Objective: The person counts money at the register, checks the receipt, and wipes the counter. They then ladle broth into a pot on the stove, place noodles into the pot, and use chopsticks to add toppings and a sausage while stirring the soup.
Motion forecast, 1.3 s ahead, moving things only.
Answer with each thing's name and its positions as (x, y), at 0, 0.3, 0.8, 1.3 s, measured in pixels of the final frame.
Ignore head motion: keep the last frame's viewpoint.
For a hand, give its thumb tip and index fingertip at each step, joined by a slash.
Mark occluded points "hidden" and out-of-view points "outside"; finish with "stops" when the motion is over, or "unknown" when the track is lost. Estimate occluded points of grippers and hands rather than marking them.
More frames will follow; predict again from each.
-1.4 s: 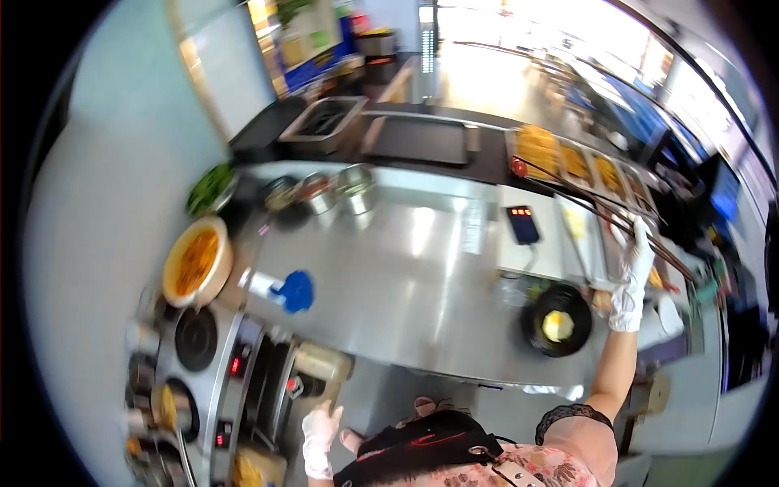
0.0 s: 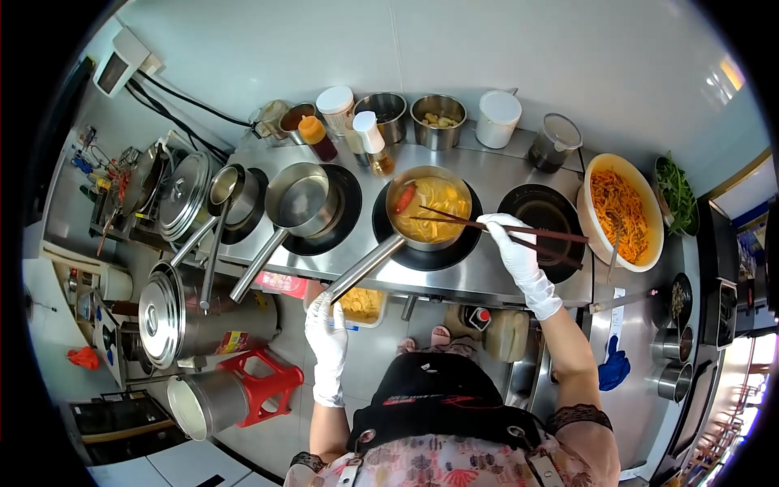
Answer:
long brown chopsticks: (499, 229) (496, 230) (458, 232) (457, 215)
left hand: (340, 307)/(333, 296) (340, 277)/(335, 268) (326, 256)/(323, 252) (331, 262)/(328, 255)
right hand: (486, 227)/(483, 224) (485, 226)/(481, 223) (447, 229)/(444, 225) (447, 212)/(445, 204)

